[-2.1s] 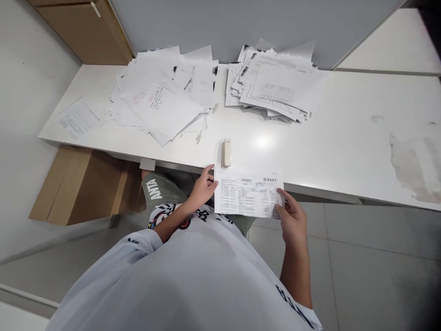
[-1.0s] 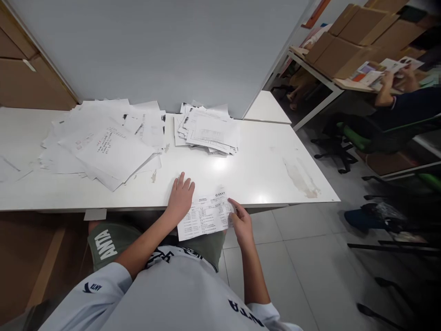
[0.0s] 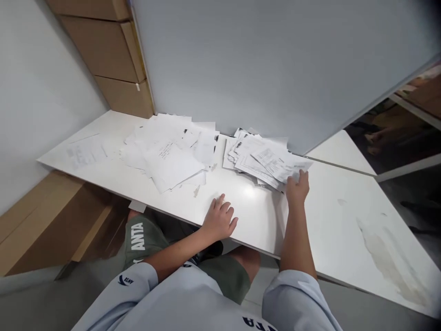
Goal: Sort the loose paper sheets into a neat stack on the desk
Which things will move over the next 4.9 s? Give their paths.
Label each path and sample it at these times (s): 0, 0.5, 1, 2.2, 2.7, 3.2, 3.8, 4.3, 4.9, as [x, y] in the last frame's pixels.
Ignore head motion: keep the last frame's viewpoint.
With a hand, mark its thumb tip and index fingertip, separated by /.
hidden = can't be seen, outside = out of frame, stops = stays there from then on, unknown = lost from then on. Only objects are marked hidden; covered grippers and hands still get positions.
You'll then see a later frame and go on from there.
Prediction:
white sheets with handwritten notes: [172, 162] [172, 162] [175, 167] [171, 195] [153, 191] [148, 191] [165, 205] [180, 212] [182, 209]
left hand: [237, 219]/[233, 212] [232, 222]/[234, 214] [178, 190]/[180, 182] [186, 229]/[181, 208] [153, 219]/[147, 212] [153, 219]/[156, 213] [166, 222]/[170, 218] [144, 213]/[133, 203] [150, 203]/[147, 199]
right hand: [291, 178]/[300, 170] [292, 188]/[293, 184] [299, 192]/[299, 189] [271, 196]/[268, 188] [166, 222]/[173, 203] [158, 230]/[153, 217] [185, 221]/[187, 215] [207, 221]/[206, 225] [202, 223]/[207, 216]

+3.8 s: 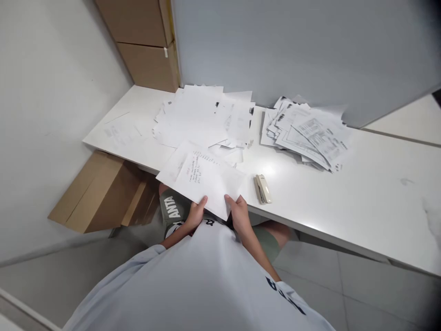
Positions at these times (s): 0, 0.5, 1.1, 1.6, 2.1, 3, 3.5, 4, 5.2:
cream stapler: [262, 188] [262, 188] [262, 188] [262, 188] [262, 188] [351, 201] [238, 195] [220, 167] hidden
white sheets with handwritten notes: [205, 179] [222, 186] [221, 183] [218, 186] [222, 188] [256, 197] [293, 196] [281, 195] [281, 204]
left hand: [206, 195]/[207, 191] [186, 187]/[173, 178] [189, 177]/[183, 174] [190, 182]/[187, 181] [186, 181]/[187, 187] [225, 183]/[224, 189] [245, 190]/[238, 176] [225, 154]/[220, 156] unknown
right hand: [227, 194]/[225, 189] [249, 194]/[244, 198] [242, 196]/[244, 190] [242, 196]/[242, 196] [250, 190]/[246, 190] [309, 203]/[305, 204] [246, 208]/[243, 199] [247, 214]/[258, 194] [269, 227]/[261, 220]

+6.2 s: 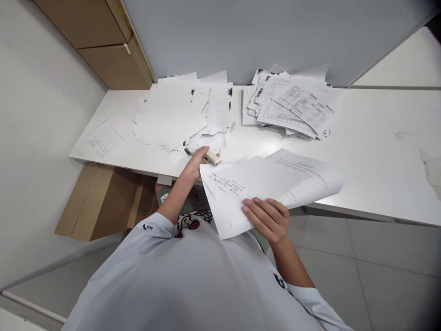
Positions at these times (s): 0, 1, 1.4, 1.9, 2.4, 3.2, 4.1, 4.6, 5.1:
cream stapler: [209, 156] [217, 163] [217, 165] [203, 155] [196, 166] [198, 169] stops
white sheets with handwritten notes: [267, 188] [270, 186] [269, 184] [297, 183] outside [286, 98] stops
white sheets with QR code and seal: [172, 110] [172, 110] [172, 110] [172, 110] [172, 110] [172, 110] [168, 123] [187, 109] [170, 109]
left hand: [211, 145]/[209, 149] [222, 158]/[217, 149] [222, 162]/[218, 146] [204, 147]/[200, 142] [198, 159]/[194, 151] [200, 163]/[198, 154] [197, 161]/[197, 156] [201, 160]/[198, 156] [201, 160]/[198, 156]
right hand: [247, 210]/[240, 211] [244, 202]/[236, 203] [241, 201]/[234, 201] [270, 195]/[262, 190] [399, 50]/[380, 33] [269, 109]/[264, 104] [187, 143]/[182, 130] [205, 131]/[198, 123] [171, 128]/[175, 117]

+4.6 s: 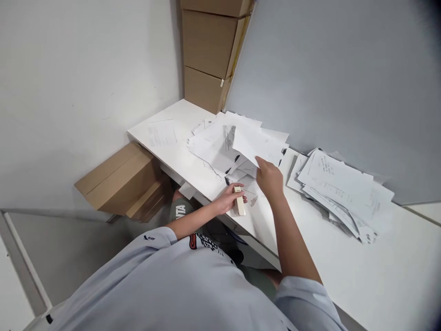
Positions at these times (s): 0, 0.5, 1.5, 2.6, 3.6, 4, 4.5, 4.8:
cream stapler: [239, 200] [239, 200] [248, 201] [251, 199] stops
white sheets with QR code and seal: [256, 144] [234, 135] [338, 264] [322, 240] [329, 258] [331, 257] [336, 263] [337, 262]
left hand: [247, 193]/[242, 187] [246, 193]/[242, 187] [252, 199]/[246, 188] [289, 265]/[300, 253] [262, 228]/[280, 232] [274, 242]/[280, 231] [270, 237]/[282, 236] [270, 238]/[282, 237]
right hand: [260, 170]/[255, 159] [225, 149]/[232, 142] [310, 283]/[324, 286] [304, 283]/[299, 272] [283, 264]/[287, 254] [300, 281]/[300, 271] [291, 268]/[297, 262] [291, 265]/[296, 260]

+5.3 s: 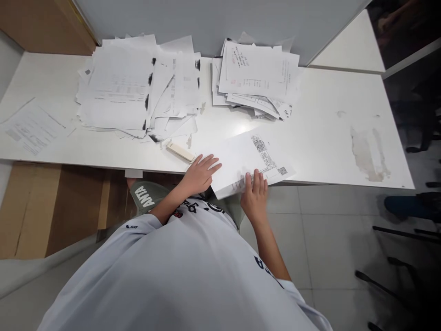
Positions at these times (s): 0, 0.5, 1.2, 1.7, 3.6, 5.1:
cream stapler: [181, 152] [181, 152] [181, 157] [182, 154] [182, 160] [180, 153]
white sheets with QR code and seal: [247, 163] [243, 168] [239, 171] [228, 170] hidden [259, 75]
faintly printed sheets with black edge marks: [120, 87] [120, 87] [120, 87] [120, 87] [120, 87] [123, 102]
left hand: [210, 176]/[221, 166] [206, 179]/[222, 169] [183, 165]/[188, 150] [180, 164]/[189, 150] [185, 173]/[188, 154] [145, 132]/[137, 122]
right hand: [247, 192]/[244, 176] [245, 185]/[237, 176] [237, 190]/[230, 184] [229, 187]/[223, 183] unknown

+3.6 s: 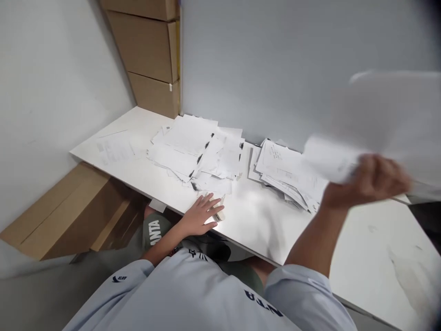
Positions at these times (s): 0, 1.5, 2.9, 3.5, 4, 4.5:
faintly printed sheets with black edge marks: [185, 144] [186, 148] [292, 241] [286, 246] [284, 243] [281, 243]
left hand: [216, 224]/[224, 207] [193, 174]/[189, 165] [254, 254]/[265, 258] [237, 253]/[262, 260] [238, 243]/[254, 248] [229, 245]/[249, 248]

